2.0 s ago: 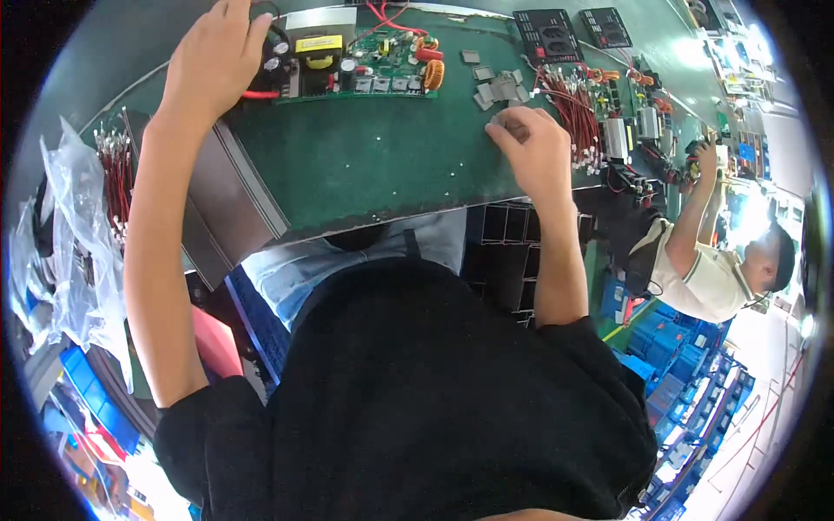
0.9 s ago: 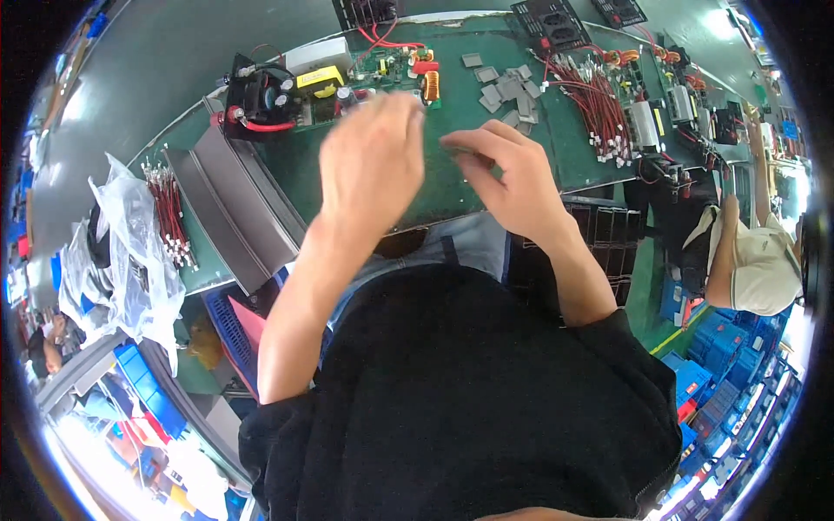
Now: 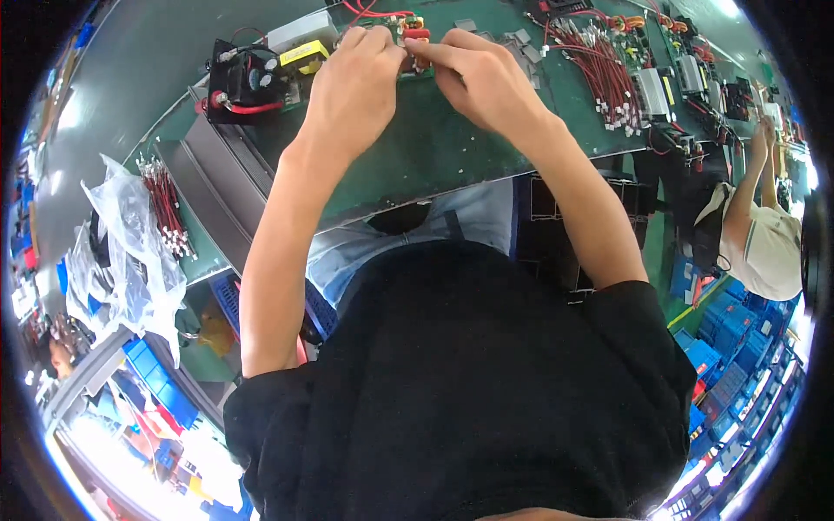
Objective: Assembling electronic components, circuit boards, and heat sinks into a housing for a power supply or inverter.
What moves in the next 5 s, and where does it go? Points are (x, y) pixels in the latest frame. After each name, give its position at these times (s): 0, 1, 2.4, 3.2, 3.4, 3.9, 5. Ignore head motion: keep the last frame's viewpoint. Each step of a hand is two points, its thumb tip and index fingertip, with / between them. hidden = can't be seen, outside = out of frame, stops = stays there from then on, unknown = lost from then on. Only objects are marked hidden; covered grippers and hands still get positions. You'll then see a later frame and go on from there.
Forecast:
green inverter circuit board assembly: (317, 65) (317, 65) (320, 67) (325, 68) (327, 68) (327, 69) (334, 69)
gray insulating sleeve: (407, 52) (414, 71) (404, 71) (404, 69) (407, 67) stops
left hand: (390, 69)/(397, 64) (392, 77)/(400, 70) (234, 23)/(221, 45) (243, 26)/(230, 43) stops
right hand: (443, 64)/(412, 44) (428, 76)/(431, 60) (420, 76)/(414, 50) (417, 62)/(410, 34) (418, 58)/(416, 34) (418, 69)/(410, 35) (413, 65)/(410, 41)

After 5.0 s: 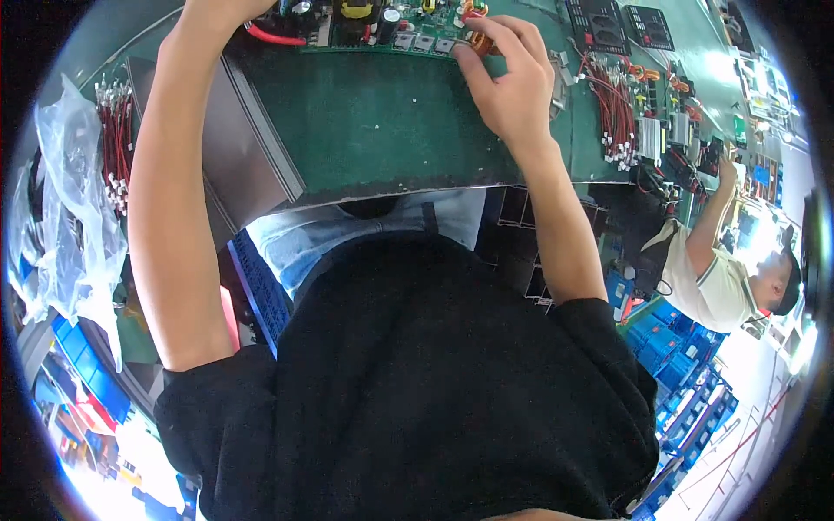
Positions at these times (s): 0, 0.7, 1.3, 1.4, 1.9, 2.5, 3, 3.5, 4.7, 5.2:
left hand: outside outside outside outside outside outside (445, 34)/(446, 20) (449, 39)/(454, 24) (445, 21)/(449, 5) (467, 194)/(464, 191)
right hand: (462, 47)/(470, 22) (460, 46)/(470, 21) (475, 55)/(487, 25) (471, 54)/(475, 27) (470, 52)/(468, 36) (480, 62)/(496, 44) (472, 58)/(484, 56) (462, 62)/(469, 62) (498, 70)/(519, 73) (556, 103)/(564, 94)

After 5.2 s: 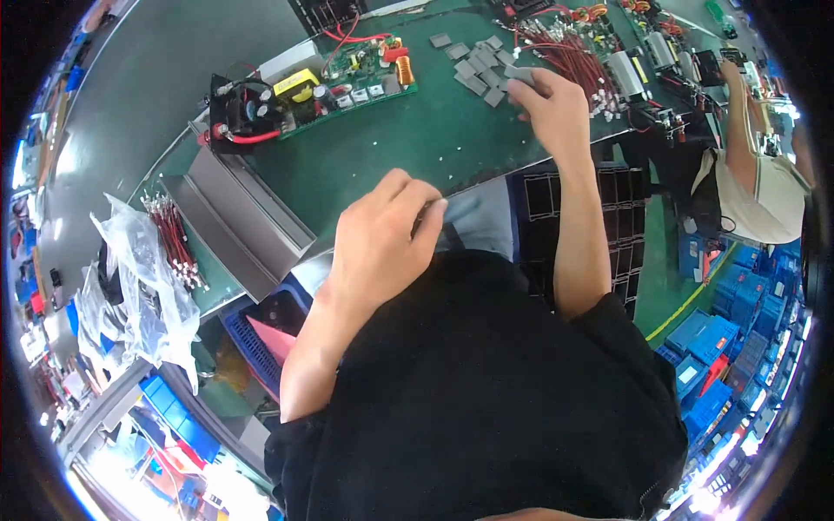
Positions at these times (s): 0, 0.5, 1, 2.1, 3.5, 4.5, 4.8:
gray insulating sleeve: (519, 74) (459, 139) (408, 168) (372, 93) stops
gray insulating sleeve: (494, 96) (494, 96) (494, 96) hidden (501, 103) (363, 95) (356, 99)
left hand: (437, 205)/(433, 203) (462, 164)/(456, 133) (406, 174)/(402, 158) (211, 117)/(182, 117) (452, 207)/(448, 205) (390, 197)/(387, 180) (396, 198)/(390, 177)
right hand: (510, 87)/(518, 74) (469, 138)/(463, 131) (428, 183)/(417, 164) (391, 86)/(385, 42) (498, 108)/(509, 94) (378, 92)/(371, 79) (373, 85)/(367, 54)

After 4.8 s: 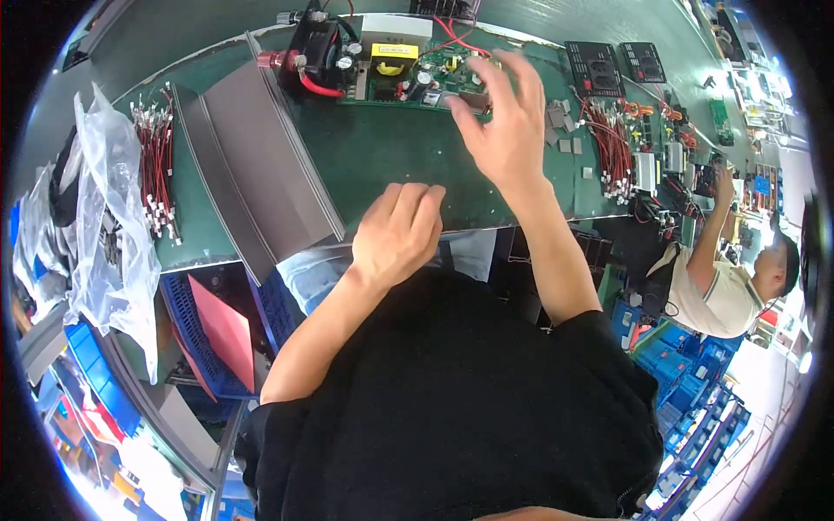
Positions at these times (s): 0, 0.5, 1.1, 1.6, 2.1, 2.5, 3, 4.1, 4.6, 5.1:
gray insulating sleeve: hidden hidden (565, 140) (560, 139) (557, 151) (468, 195) (469, 175) (429, 96) stops
left hand: (429, 209)/(438, 189) (430, 211)/(441, 190) (435, 204)/(446, 186) (497, 202)/(496, 188) (490, 204)/(487, 192) (462, 187)/(477, 188) (448, 184)/(450, 164) (315, 3)/(309, 9) (312, 6)/(301, 13) (317, 3)/(299, 7)
right hand: (459, 94)/(475, 65) (460, 97)/(485, 77) (566, 150)/(567, 136) (555, 154)/(560, 142) (554, 159)/(559, 155) (477, 202)/(478, 191) (477, 176)/(475, 157) (436, 95)/(476, 46) (437, 94)/(474, 43) (448, 97)/(487, 44)

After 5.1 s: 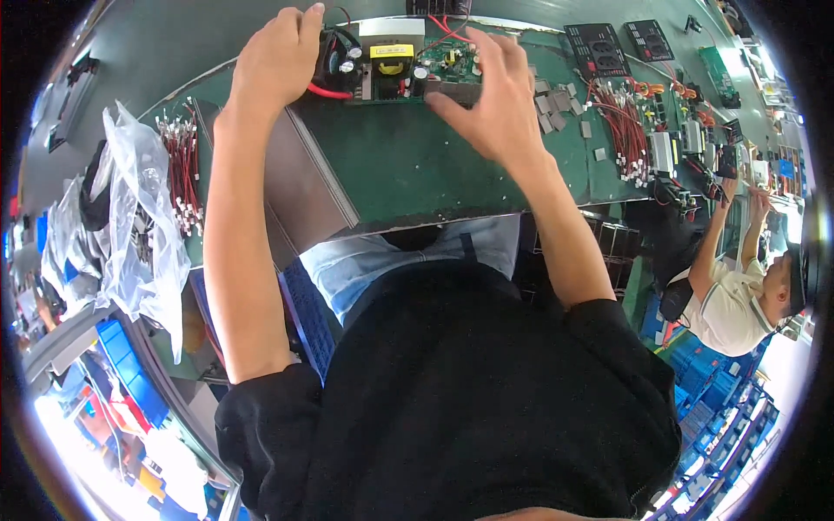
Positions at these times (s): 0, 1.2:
green inverter circuit board assembly: (397, 70) (504, 154)
left hand: (316, 17)/(302, 22) (459, 207)/(439, 190)
right hand: (449, 92)/(478, 37) (534, 253)/(513, 227)

